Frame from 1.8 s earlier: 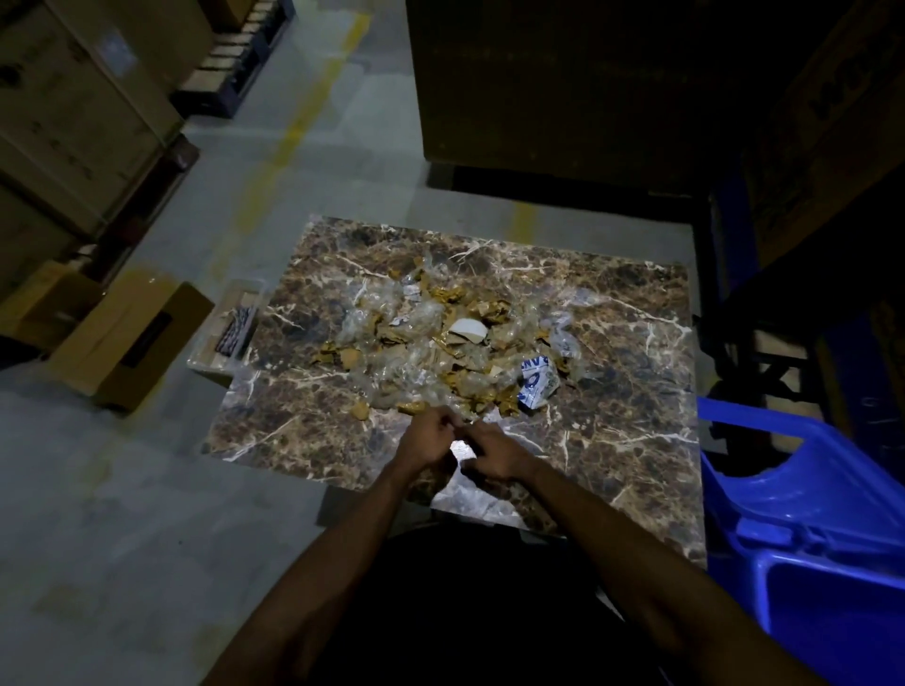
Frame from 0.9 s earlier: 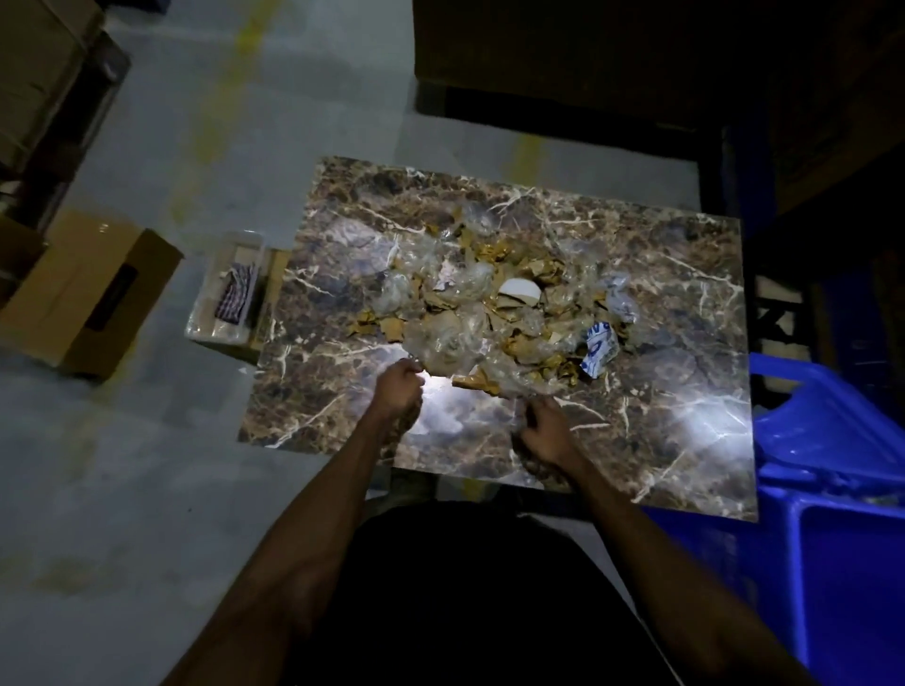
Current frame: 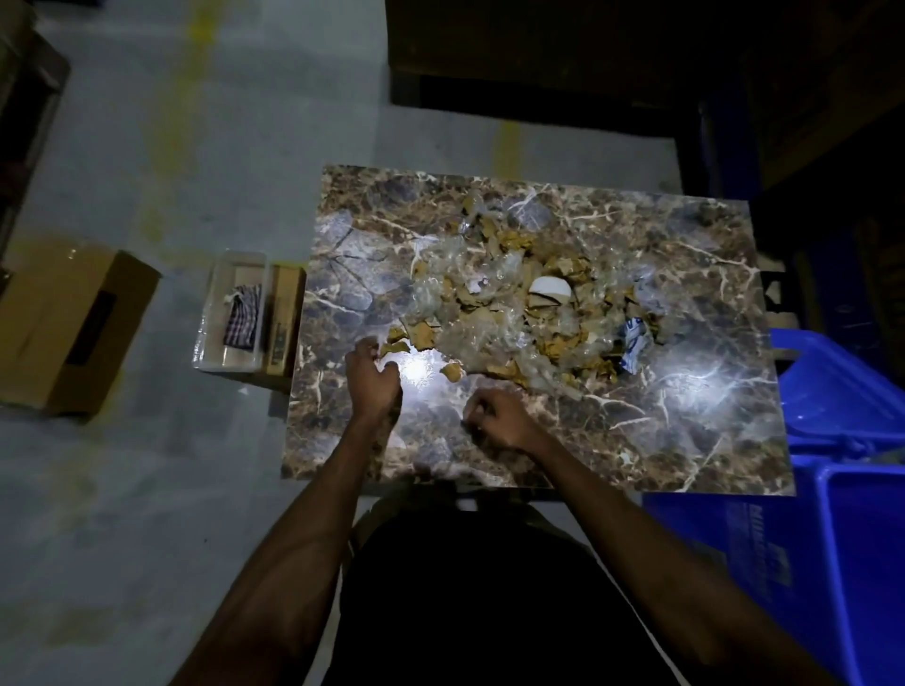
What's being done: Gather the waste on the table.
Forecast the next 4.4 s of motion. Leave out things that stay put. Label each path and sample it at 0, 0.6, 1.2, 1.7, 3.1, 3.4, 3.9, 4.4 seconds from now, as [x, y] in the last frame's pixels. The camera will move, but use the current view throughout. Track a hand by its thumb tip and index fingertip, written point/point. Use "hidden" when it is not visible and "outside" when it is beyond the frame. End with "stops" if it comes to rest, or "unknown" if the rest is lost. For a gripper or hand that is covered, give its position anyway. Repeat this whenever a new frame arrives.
pile of cardboard and plastic scraps: [520, 308] [522, 306] [532, 313] [521, 332] [532, 320] [543, 322] stops
left hand: [390, 368]/[382, 353] [411, 330]/[396, 317] [439, 278]/[427, 271] [483, 259]/[477, 248] [550, 283]/[533, 267] [561, 308]/[552, 289] [555, 440]/[549, 422] [572, 477]/[572, 464]
right hand: [471, 417]/[470, 420] [506, 354]/[505, 342] [505, 291]/[504, 266] [501, 206]/[500, 189] [623, 262]/[629, 256] [655, 277]/[644, 266] [655, 437]/[646, 417] [638, 473]/[631, 451]

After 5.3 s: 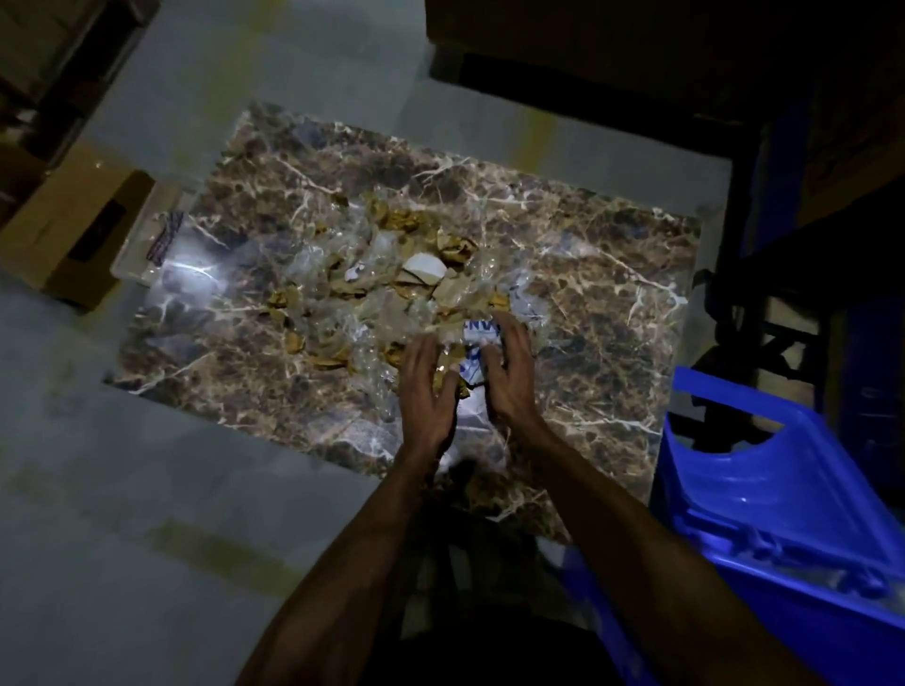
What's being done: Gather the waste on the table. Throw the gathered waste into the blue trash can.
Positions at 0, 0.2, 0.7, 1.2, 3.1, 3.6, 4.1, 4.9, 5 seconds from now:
handful of scraps with blue-white wrapper: [475, 351] [463, 365] [451, 347] [446, 313] [525, 353] [629, 528] [693, 643] [640, 609] [631, 595]
left hand: [451, 363]/[436, 338] [448, 356]/[431, 332] [437, 340]/[422, 320] [428, 299]/[430, 296] [475, 379]/[479, 344] outside/[676, 659] outside outside outside
right hand: [485, 337]/[494, 316] [471, 340]/[475, 321] [454, 335]/[450, 318] [450, 300]/[437, 302] [472, 390]/[474, 363] outside outside outside outside

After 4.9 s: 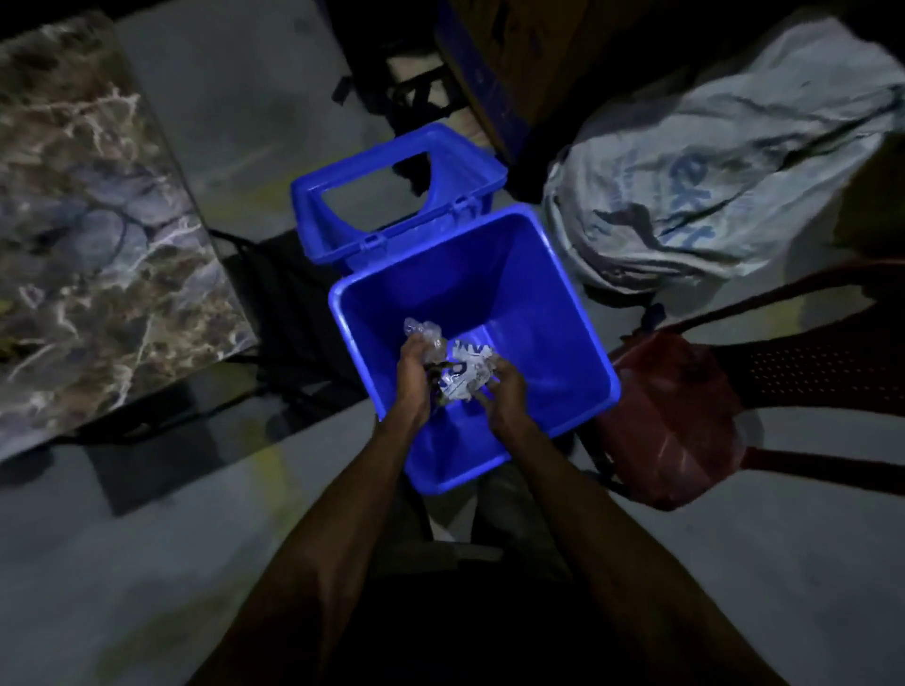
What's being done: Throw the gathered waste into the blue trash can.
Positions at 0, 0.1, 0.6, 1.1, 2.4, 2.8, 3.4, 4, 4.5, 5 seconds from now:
left hand: [427, 343]/[439, 342] [430, 342]/[440, 340] [448, 385]/[453, 374] [369, 516]/[373, 493] outside outside outside outside outside outside
right hand: [491, 362]/[486, 358] [502, 358]/[493, 353] [529, 360]/[520, 359] [434, 469]/[418, 464] [12, 423]/outside [10, 382]/outside outside outside outside outside

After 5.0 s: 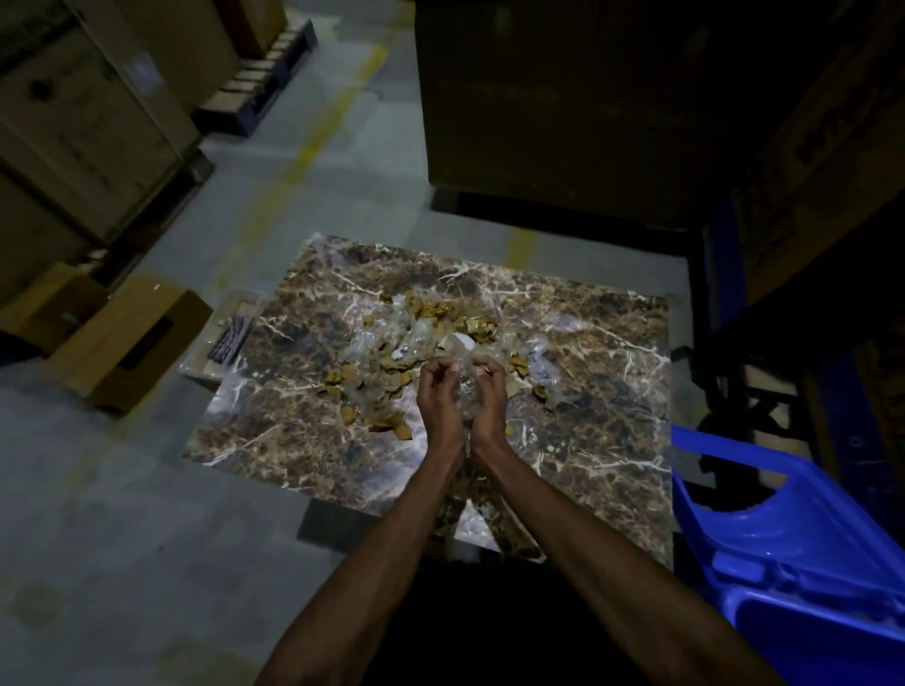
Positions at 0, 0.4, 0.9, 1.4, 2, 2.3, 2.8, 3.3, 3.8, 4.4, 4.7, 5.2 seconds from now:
handful of clear plastic and cardboard scraps: [465, 385] [462, 391] [469, 394] [512, 426] [646, 541] [750, 670] outside outside outside outside outside hidden
left hand: [456, 371]/[456, 366] [455, 390]/[452, 371] [457, 392]/[455, 377] [491, 418]/[493, 402] [669, 586]/[676, 565] outside outside outside outside outside outside outside
right hand: [476, 375]/[468, 366] [475, 393]/[466, 373] [472, 396]/[461, 377] [503, 424]/[499, 406] [686, 597]/[684, 568] unknown

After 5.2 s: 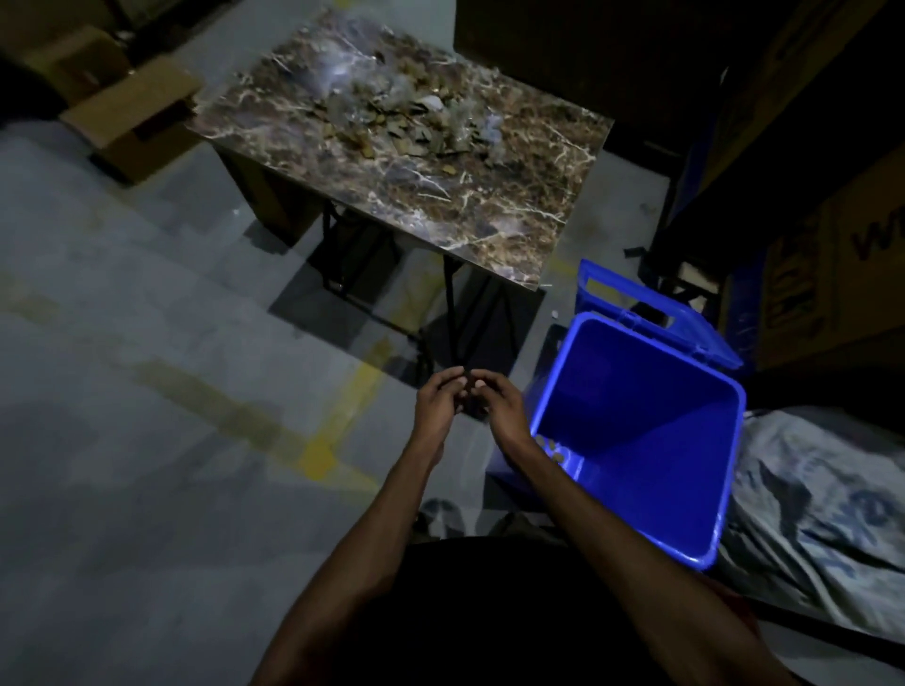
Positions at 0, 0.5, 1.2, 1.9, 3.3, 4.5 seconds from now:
handful of clear plastic and cardboard scraps: hidden hidden hidden hidden [469, 198] [461, 152]
left hand: [462, 387]/[464, 378] [385, 319]/[389, 310] [376, 186]/[377, 180] [408, 144]/[414, 141] [457, 137]/[455, 132] [438, 99]/[442, 98]
right hand: [482, 395]/[471, 385] [408, 310]/[402, 303] [408, 179]/[403, 177] [439, 153]/[435, 146] [479, 135]/[485, 131] [448, 90]/[443, 90]

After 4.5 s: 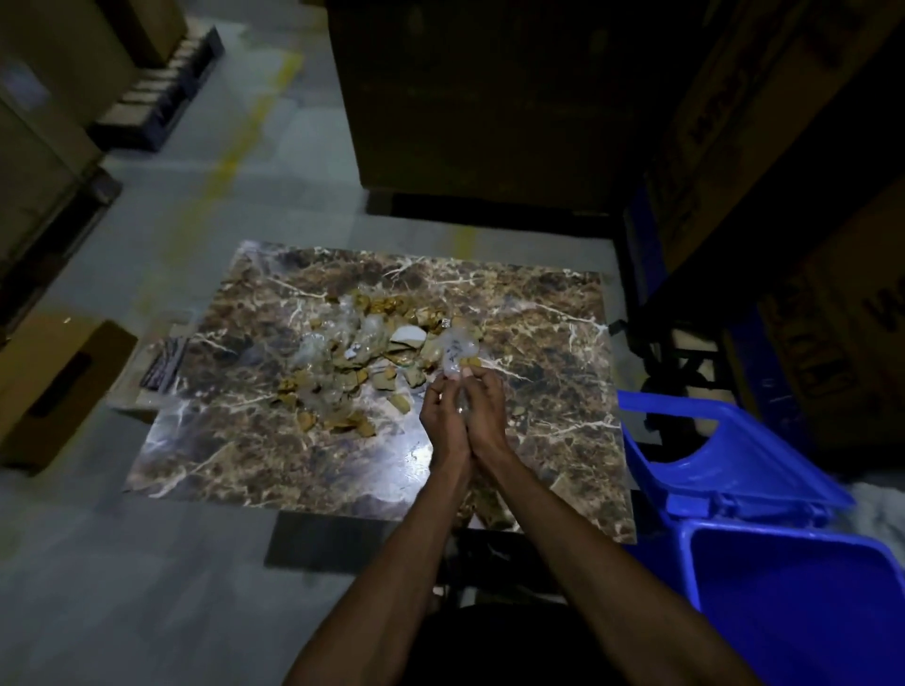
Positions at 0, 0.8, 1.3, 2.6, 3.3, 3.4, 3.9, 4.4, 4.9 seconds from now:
handful of clear plastic and cardboard scraps: [461, 371] [530, 417] [753, 605] [836, 679] [630, 624] [630, 624] [630, 624] [630, 624] hidden
left hand: [454, 388]/[457, 384] [519, 429]/[518, 409] [744, 622]/[761, 604] [816, 661]/[830, 650] outside outside outside outside outside
right hand: [464, 378]/[458, 378] [527, 427]/[522, 426] [743, 610]/[732, 603] outside/[875, 670] outside outside outside outside outside

